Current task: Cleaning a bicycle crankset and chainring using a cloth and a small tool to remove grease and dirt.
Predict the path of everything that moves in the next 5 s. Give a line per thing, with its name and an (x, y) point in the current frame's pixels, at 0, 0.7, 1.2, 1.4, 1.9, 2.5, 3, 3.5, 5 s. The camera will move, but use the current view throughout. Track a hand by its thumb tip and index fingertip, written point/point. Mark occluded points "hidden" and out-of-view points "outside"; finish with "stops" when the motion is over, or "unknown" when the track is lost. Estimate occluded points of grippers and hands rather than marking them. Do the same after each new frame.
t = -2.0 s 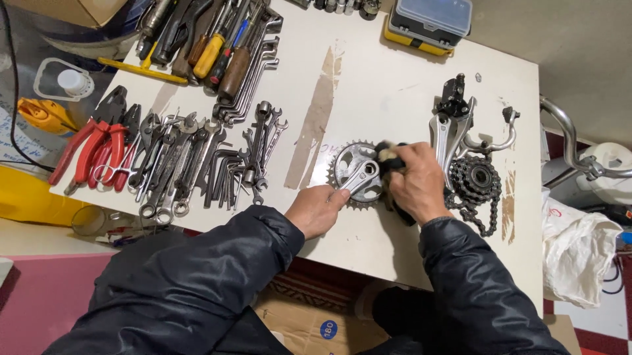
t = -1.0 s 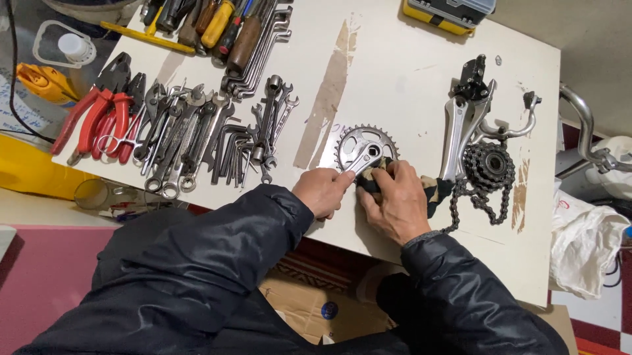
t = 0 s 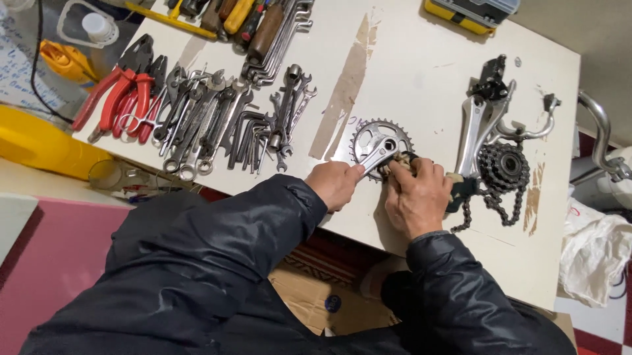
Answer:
silver crankset with chainring: (379, 152) (382, 152) (380, 151) (383, 152) (381, 154) (382, 178) (384, 170) stops
black and tan cloth: (425, 181) (423, 185) (418, 182) (422, 184) (441, 169) (489, 174) (428, 182) (430, 169) (430, 168)
left hand: (360, 164)/(350, 191) (363, 163)/(350, 191) (362, 165)/(347, 193) (365, 165)/(351, 192) (372, 178)/(353, 172) (340, 146)/(350, 158) (394, 150)/(361, 158) (390, 146)/(365, 151) (395, 147)/(373, 150)
right hand: (393, 179)/(392, 168) (376, 185)/(374, 178) (382, 188)/(374, 177) (386, 189)/(378, 179) (438, 177)/(434, 162) (532, 135)/(540, 138) (413, 199)/(406, 180) (400, 175)/(388, 165) (401, 176)/(392, 161)

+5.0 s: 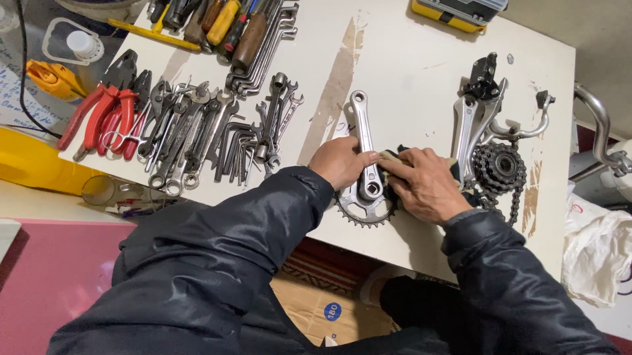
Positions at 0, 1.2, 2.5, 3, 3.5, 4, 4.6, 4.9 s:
black and tan cloth: (420, 172) (416, 168) (420, 179) (424, 179) (420, 180) (417, 194) (413, 197) (416, 210)
left hand: (382, 152)/(361, 155) (380, 157)/(361, 159) (380, 156)/(358, 168) (381, 157)/(360, 163) (381, 156)/(359, 166) stops
right hand: (391, 180)/(382, 166) (394, 190)/(378, 175) (395, 188)/(387, 177) (388, 185)/(378, 172) (387, 170)/(383, 163) (404, 187)/(400, 183) (394, 194)/(390, 180) (391, 207)/(390, 194)

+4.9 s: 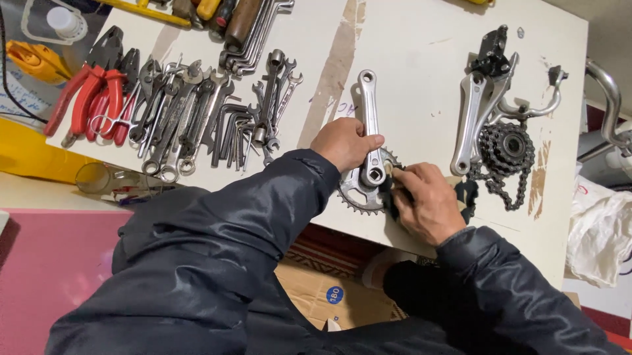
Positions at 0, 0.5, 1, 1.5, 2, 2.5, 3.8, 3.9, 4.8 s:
silver crankset with chainring: (372, 165) (374, 165) (374, 164) (371, 166) (370, 162) (382, 170) (388, 159) (388, 159) (395, 155)
black and tan cloth: (420, 193) (415, 189) (424, 200) (426, 177) (422, 174) (404, 202) (421, 190) (407, 201) (400, 202)
left hand: (386, 139)/(360, 151) (387, 141)/(362, 151) (387, 141)/(360, 135) (376, 143)/(372, 148) (360, 170)/(366, 145) (374, 178)/(391, 159) (366, 161)/(364, 142) (367, 159)/(368, 145) (377, 161)/(376, 148)
right hand: (394, 191)/(393, 177) (397, 178)/(392, 170) (422, 192)/(417, 185) (428, 192)/(431, 169) (421, 176)/(435, 148) (394, 202)/(403, 185) (421, 179)/(433, 158) (401, 180)/(416, 179) (410, 186)/(420, 177)

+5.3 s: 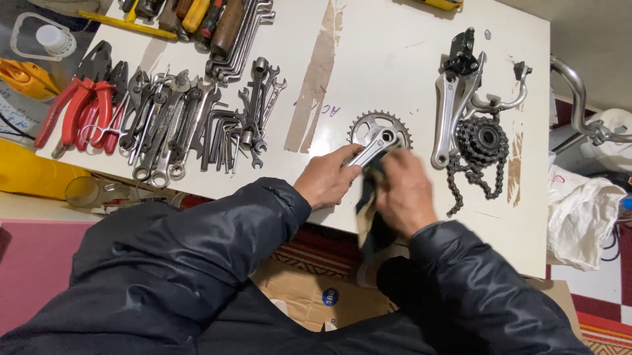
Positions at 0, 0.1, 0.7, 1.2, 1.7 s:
black and tan cloth: (373, 202) (373, 200) (371, 201) (378, 193) (415, 159)
left hand: (358, 165)/(357, 150) (358, 166)/(357, 152) (360, 167)/(361, 151) (357, 164)/(358, 149) (369, 179)/(360, 185)
right hand: (377, 178)/(379, 164) (379, 180)/(378, 163) (379, 197)/(364, 180) (390, 190)/(376, 171) (432, 138)/(429, 124)

